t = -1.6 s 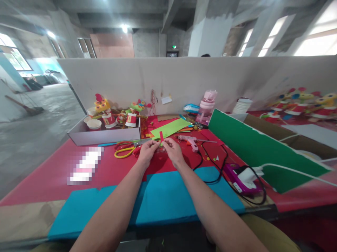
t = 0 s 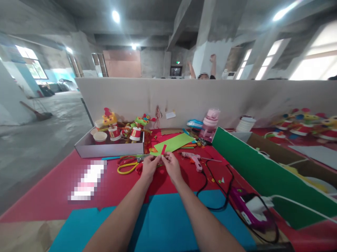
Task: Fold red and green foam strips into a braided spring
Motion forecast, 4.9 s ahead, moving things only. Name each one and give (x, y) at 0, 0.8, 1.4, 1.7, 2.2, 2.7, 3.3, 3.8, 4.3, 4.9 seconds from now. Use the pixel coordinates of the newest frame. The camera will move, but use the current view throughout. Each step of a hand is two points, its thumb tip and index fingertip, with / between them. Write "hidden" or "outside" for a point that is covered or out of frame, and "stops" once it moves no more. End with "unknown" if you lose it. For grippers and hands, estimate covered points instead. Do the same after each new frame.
right hand: (162, 156)/(163, 154) (162, 157)/(164, 159) (162, 158)/(163, 159) (162, 158)/(164, 157) (163, 157)/(164, 157) (164, 156)/(165, 157) (171, 153)/(172, 155) (164, 158)/(163, 158) stops

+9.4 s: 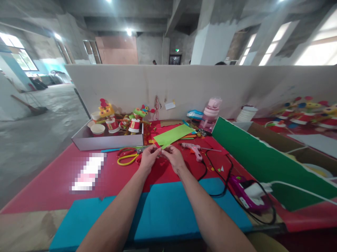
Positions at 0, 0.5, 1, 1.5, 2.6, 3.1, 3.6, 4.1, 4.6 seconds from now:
right hand: (161, 150)/(164, 150) (162, 148)/(164, 148) (162, 149)/(163, 150) (161, 150)/(162, 149) (162, 149)/(163, 149) (168, 145)/(169, 147) (165, 146)/(166, 148) (173, 143)/(173, 146) (162, 149)/(164, 149)

